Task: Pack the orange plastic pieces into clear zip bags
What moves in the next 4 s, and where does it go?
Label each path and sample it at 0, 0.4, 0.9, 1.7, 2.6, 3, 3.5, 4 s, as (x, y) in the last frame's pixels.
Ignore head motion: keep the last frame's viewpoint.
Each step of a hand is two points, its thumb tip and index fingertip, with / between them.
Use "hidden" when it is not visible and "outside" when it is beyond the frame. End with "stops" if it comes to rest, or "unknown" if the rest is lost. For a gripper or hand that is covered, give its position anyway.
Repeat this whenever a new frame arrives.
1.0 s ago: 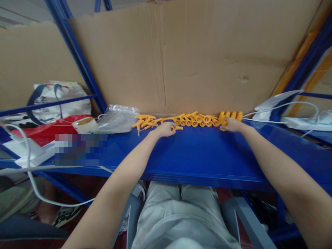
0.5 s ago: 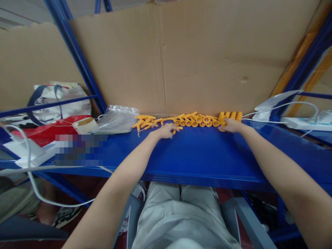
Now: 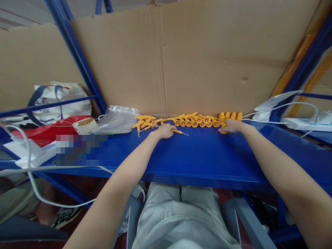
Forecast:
orange T-handle corkscrew: (177, 131) (179, 133) (179, 126) (181, 125) stops
orange plastic sleeve: (223, 131) (215, 131) (202, 124) (196, 125) stops
left hand: (172, 132)/(176, 131) (173, 135)/(175, 133) (175, 129)/(177, 125) (179, 127)/(180, 123) (181, 126)/(178, 122) stops
right hand: (215, 129)/(221, 127) (207, 130)/(212, 127) (201, 126)/(197, 123) (195, 128)/(191, 121) (195, 119)/(197, 128) (195, 125)/(194, 124) (196, 124)/(195, 123) (197, 121)/(200, 128)

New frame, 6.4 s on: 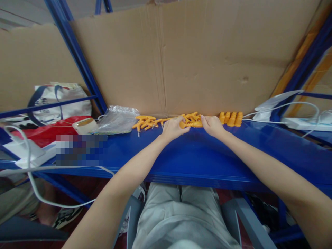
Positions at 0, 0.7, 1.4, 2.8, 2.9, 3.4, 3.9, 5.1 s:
orange T-handle corkscrew: (185, 125) (186, 126) (181, 125) (209, 116) stops
orange plastic sleeve: (198, 124) (198, 126) (194, 124) (214, 121) stops
orange T-handle corkscrew: hidden hidden hidden hidden hidden hidden (152, 125) (164, 126)
orange plastic sleeve: hidden hidden hidden hidden hidden (227, 121) (226, 121) (224, 130)
left hand: (187, 127)/(184, 122) (187, 128)/(184, 123) (183, 126)/(179, 123) (176, 123)/(177, 118) (174, 122)/(175, 120) (157, 127)/(159, 124) (156, 125)/(157, 124) (163, 117)/(164, 114)
right hand: (200, 116)/(200, 124) (198, 118)/(202, 127) (195, 122)/(197, 127) (212, 123)/(211, 114) (212, 123)/(211, 114) (225, 122)/(223, 117) (225, 122)/(223, 115) (214, 123)/(220, 120)

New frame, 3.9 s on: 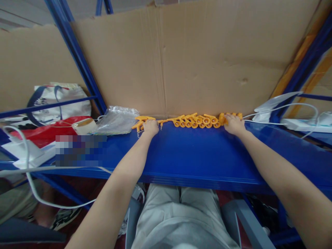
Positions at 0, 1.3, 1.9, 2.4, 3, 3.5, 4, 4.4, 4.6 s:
orange T-handle corkscrew: (152, 125) (164, 127) (170, 129) (172, 129) (175, 131) (176, 129) stops
orange plastic sleeve: (226, 122) (224, 131) (207, 129) (199, 132) (196, 131) (197, 126) stops
left hand: (156, 125)/(157, 125) (163, 118)/(164, 115) (170, 126)/(172, 127) (166, 131)/(171, 126) (170, 134)/(173, 132) (173, 133)/(174, 129) stops
right hand: (224, 123)/(223, 116) (214, 123)/(220, 121) (202, 134)/(208, 133) (200, 135)/(197, 132) (197, 132)/(194, 129) (197, 129)/(196, 127) (197, 126)/(196, 124) stops

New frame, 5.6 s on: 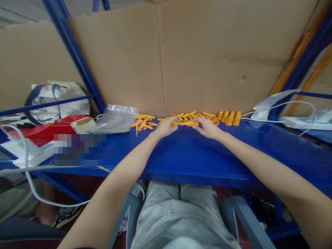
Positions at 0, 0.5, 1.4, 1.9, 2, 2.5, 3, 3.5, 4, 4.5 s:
right hand: (193, 126)/(191, 123) (194, 126)/(190, 118) (194, 122)/(195, 118) (194, 117)/(199, 124) (194, 117)/(197, 125) (195, 117)/(197, 125) (193, 120)/(197, 125) (194, 125)/(198, 122) (193, 117)/(196, 127) (194, 122)/(194, 125)

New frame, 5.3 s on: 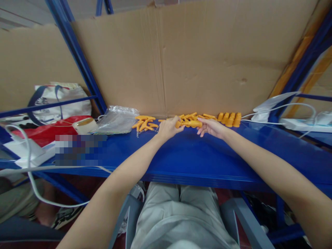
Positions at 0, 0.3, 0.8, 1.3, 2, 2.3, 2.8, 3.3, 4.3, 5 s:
orange T-handle corkscrew: (181, 124) (181, 124) (181, 124) (181, 124) (210, 106) (207, 109) (205, 114) stops
orange plastic sleeve: (196, 124) (196, 124) (193, 123) (193, 124) (219, 113) (214, 115) (211, 117) stops
orange T-handle corkscrew: hidden hidden hidden hidden hidden hidden hidden (149, 124) (161, 125) (166, 128)
orange plastic sleeve: hidden hidden hidden hidden hidden hidden hidden (227, 122) (228, 126) (221, 129)
left hand: (183, 126)/(179, 121) (183, 127)/(179, 121) (183, 126)/(178, 121) (183, 126)/(178, 120) (172, 124)/(170, 119) (171, 125)/(170, 121) (160, 124)/(161, 122) (157, 129)/(157, 127) (164, 127)/(167, 126) (160, 132)/(165, 125)
right hand: (195, 118)/(196, 124) (196, 118)/(197, 127) (195, 124)/(196, 125) (194, 123)/(196, 124) (215, 115)/(217, 110) (212, 117)/(212, 114) (211, 122)/(208, 111) (227, 123)/(224, 119) (227, 123)/(226, 118) unknown

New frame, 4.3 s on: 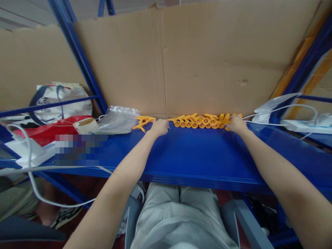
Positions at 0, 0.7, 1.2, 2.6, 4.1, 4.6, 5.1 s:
orange T-handle corkscrew: (162, 126) (166, 128) (165, 128) (177, 124) (182, 126) stops
orange plastic sleeve: (228, 127) (222, 130) (217, 132) (199, 128) (194, 125) stops
left hand: (164, 127)/(167, 127) (160, 132)/(165, 126) (159, 131)/(160, 127) (171, 125)/(175, 125) (182, 127)/(182, 128) stops

